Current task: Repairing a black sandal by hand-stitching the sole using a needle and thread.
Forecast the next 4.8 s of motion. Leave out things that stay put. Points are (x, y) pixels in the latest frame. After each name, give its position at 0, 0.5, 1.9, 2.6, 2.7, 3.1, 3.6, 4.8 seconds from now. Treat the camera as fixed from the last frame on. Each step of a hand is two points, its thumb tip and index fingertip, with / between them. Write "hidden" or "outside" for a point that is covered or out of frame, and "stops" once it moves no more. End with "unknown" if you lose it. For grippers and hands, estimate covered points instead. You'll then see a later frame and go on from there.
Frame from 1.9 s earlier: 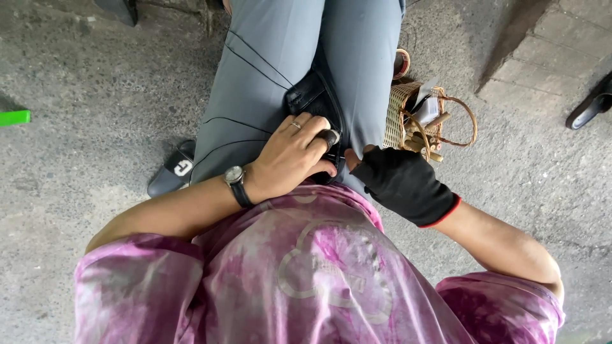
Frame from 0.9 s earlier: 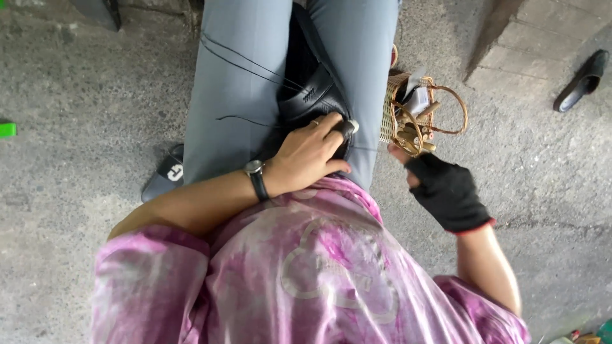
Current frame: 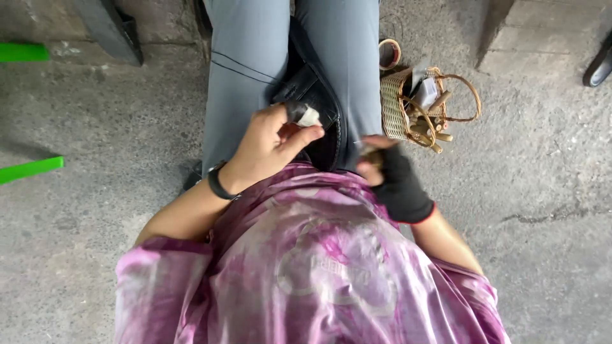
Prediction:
black leather slide sandal: (314, 100) (312, 100) (285, 96) (283, 93) (279, 91) (276, 96) (289, 107) (282, 104)
wooden-handled stitching needle (awl): (365, 148) (342, 149) (295, 148) hidden hidden hidden (326, 150) hidden
black stitching thread: (249, 73) (255, 76) hidden (230, 81) (230, 81) (230, 81) (233, 87) (238, 90)
left hand: (327, 134)/(319, 124) (321, 138)/(314, 129) (275, 169)/(257, 121) (276, 167)/(263, 112) (277, 166)/(265, 112) (281, 163)/(266, 107) (275, 171)/(250, 174) (289, 182)/(264, 146)
right hand: (363, 166)/(370, 141) (349, 158)/(351, 135) (301, 159)/(288, 140) (299, 154)/(282, 132) (299, 154)/(284, 131) (294, 151)/(278, 125) (321, 157)/(329, 129) (304, 161)/(291, 145)

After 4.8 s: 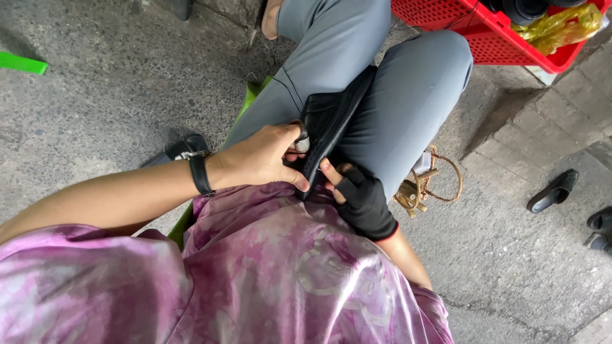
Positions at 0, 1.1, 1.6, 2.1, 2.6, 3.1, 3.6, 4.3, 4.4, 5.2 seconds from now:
black leather slide sandal: (335, 124) (335, 124) (336, 125) (338, 126) (345, 121) (337, 120) (345, 118) (346, 122) (344, 120) (349, 125)
wooden-handled stitching needle (awl): hidden (323, 170) (329, 178) hidden hidden hidden hidden (435, 199) (444, 193) (367, 213)
black stitching thread: (289, 92) (291, 90) (297, 95) (292, 100) (298, 93) (333, 143) (360, 181) (373, 184) (371, 180) (389, 185)
left hand: (312, 195)/(299, 152) (314, 180)/(301, 160) (315, 182)/(298, 175) (342, 195)/(319, 186) (333, 185)/(319, 169) (324, 187)/(317, 173) (330, 188)/(338, 140) (351, 197)/(356, 158) (347, 193)/(352, 153) (345, 202)/(356, 158)
right hand: (330, 182)/(326, 162) (325, 183)/(330, 164) (334, 184)/(332, 168) (336, 191)/(335, 171) (368, 202)/(362, 178) (399, 197)/(379, 200) (412, 211)/(406, 202) (412, 217)/(408, 215) (428, 198)/(426, 196) (354, 205)/(351, 200)

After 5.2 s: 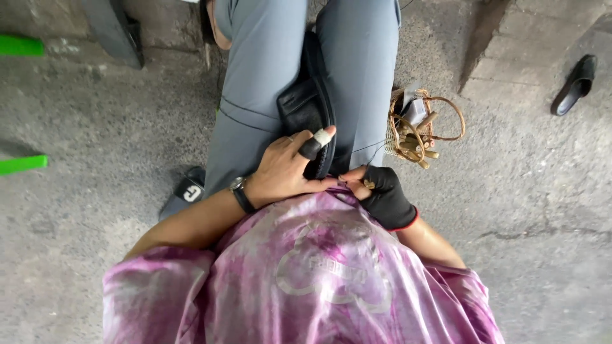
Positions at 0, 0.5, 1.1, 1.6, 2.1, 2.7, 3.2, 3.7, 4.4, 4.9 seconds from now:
black leather slide sandal: (308, 105) (330, 101) (324, 93) (324, 89) (323, 85) (315, 99) stops
wooden-handled stitching needle (awl): (361, 183) (360, 165) (357, 142) (351, 138) (344, 146) (342, 137) hidden hidden (340, 138) (357, 150)
black stitching thread: (365, 149) (396, 153) (381, 122) (384, 100) (384, 100) (236, 112) (258, 103) (248, 99) (249, 135) (354, 133)
left hand: (334, 180)/(326, 134) (348, 122)/(347, 81) (353, 104)/(345, 75) (354, 110)/(348, 78) (349, 116)/(334, 92) (321, 144)/(299, 150) (328, 168)/(307, 171) (313, 168)/(293, 162) (315, 163)/(306, 154) (313, 152)/(308, 134)
right hand: (347, 179)/(342, 176) (386, 169)/(394, 155) (372, 149)/(361, 138) (373, 141)/(352, 131) (339, 143)/(353, 138) (348, 141)/(354, 140) (346, 143)/(347, 129) (360, 150)/(346, 132) (356, 130)/(355, 134) (423, 149)/(396, 128)

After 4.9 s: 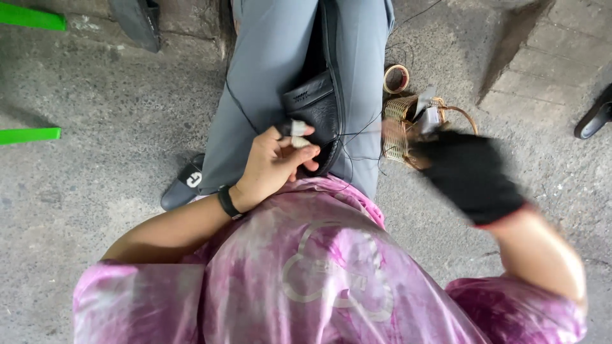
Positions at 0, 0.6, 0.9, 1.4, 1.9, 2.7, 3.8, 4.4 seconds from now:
black leather slide sandal: (316, 97) (320, 94) (320, 94) (320, 94) (320, 94) (320, 94) (315, 84) (312, 83)
wooden-handled stitching needle (awl): (357, 154) (378, 174) (353, 157) hidden hidden (370, 149) (345, 136) hidden
black stitching thread: (356, 136) (350, 158) (348, 158) (371, 123) (360, 131) (345, 143) (366, 100) (352, 135)
left hand: (313, 151)/(310, 132) (289, 150)/(285, 153) (292, 146)/(292, 149) (221, 131)/(232, 115) unknown
right hand: (426, 159)/(400, 135) (361, 185)/(351, 186) (356, 156)/(337, 148) (553, 101)/(542, 90) unknown

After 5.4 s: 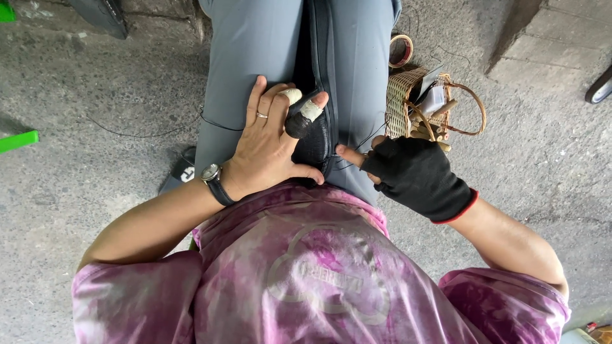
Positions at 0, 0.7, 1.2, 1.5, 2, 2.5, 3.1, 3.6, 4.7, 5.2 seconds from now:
black leather slide sandal: (312, 105) (317, 94) (320, 92) (316, 88) (310, 105) (310, 105) (305, 110) (308, 116) stops
wooden-handled stitching needle (awl): (340, 157) (343, 160) (337, 162) (334, 163) (343, 155) (338, 160) (333, 166) (377, 175) (356, 174) hidden
black stitching thread: (363, 143) (363, 143) (363, 143) (363, 143) (213, 128) (215, 176) (223, 169) (354, 158) (309, 168) (362, 153)
left hand: (328, 189)/(322, 95) (333, 186)/(348, 98) (350, 133)/(343, 90) (346, 126)/(343, 82) (291, 172)/(272, 167) (309, 196)/(322, 188) (317, 166)/(300, 155) (297, 192)/(286, 175) (295, 179)/(270, 187) (257, 179)/(244, 187)
right hand: (383, 161)/(338, 147) (373, 164)/(346, 147) (380, 169)/(347, 144) (344, 160)/(343, 144) (349, 165)/(354, 163) (356, 162)/(341, 153) (349, 155)/(340, 155) (397, 188)/(387, 172) (346, 179)/(351, 171) (520, 162)/(516, 158)

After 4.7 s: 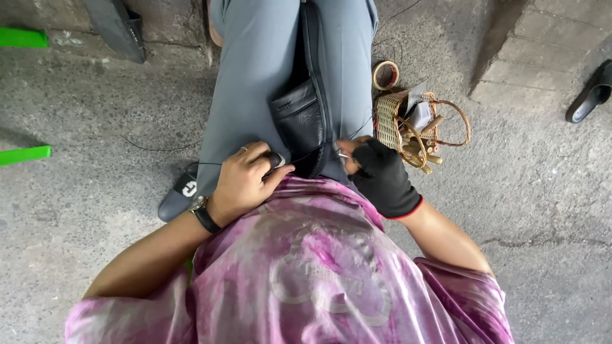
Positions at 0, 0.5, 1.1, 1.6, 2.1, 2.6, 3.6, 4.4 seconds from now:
wooden-handled stitching needle (awl): (346, 156) hidden hidden (336, 161) (334, 142) (334, 137) (330, 144) (328, 146)
black stitching thread: (304, 159) (354, 153) (347, 142) (219, 172) (237, 119) (237, 119) (211, 148) (217, 166)
left hand: (290, 163)/(267, 172) (254, 160)/(242, 171) (292, 172)/(281, 179) (309, 177)/(299, 167) (234, 122)/(190, 97) (326, 170)/(318, 75) (296, 179)/(311, 177) (303, 197)/(309, 201)
right hand: (338, 161)/(342, 152) (504, 160)/(500, 157) (392, 135)/(396, 107) (336, 147)/(332, 141) (348, 150)/(331, 130) (373, 152)/(334, 128) (346, 139)/(335, 127) (354, 142)/(326, 122)

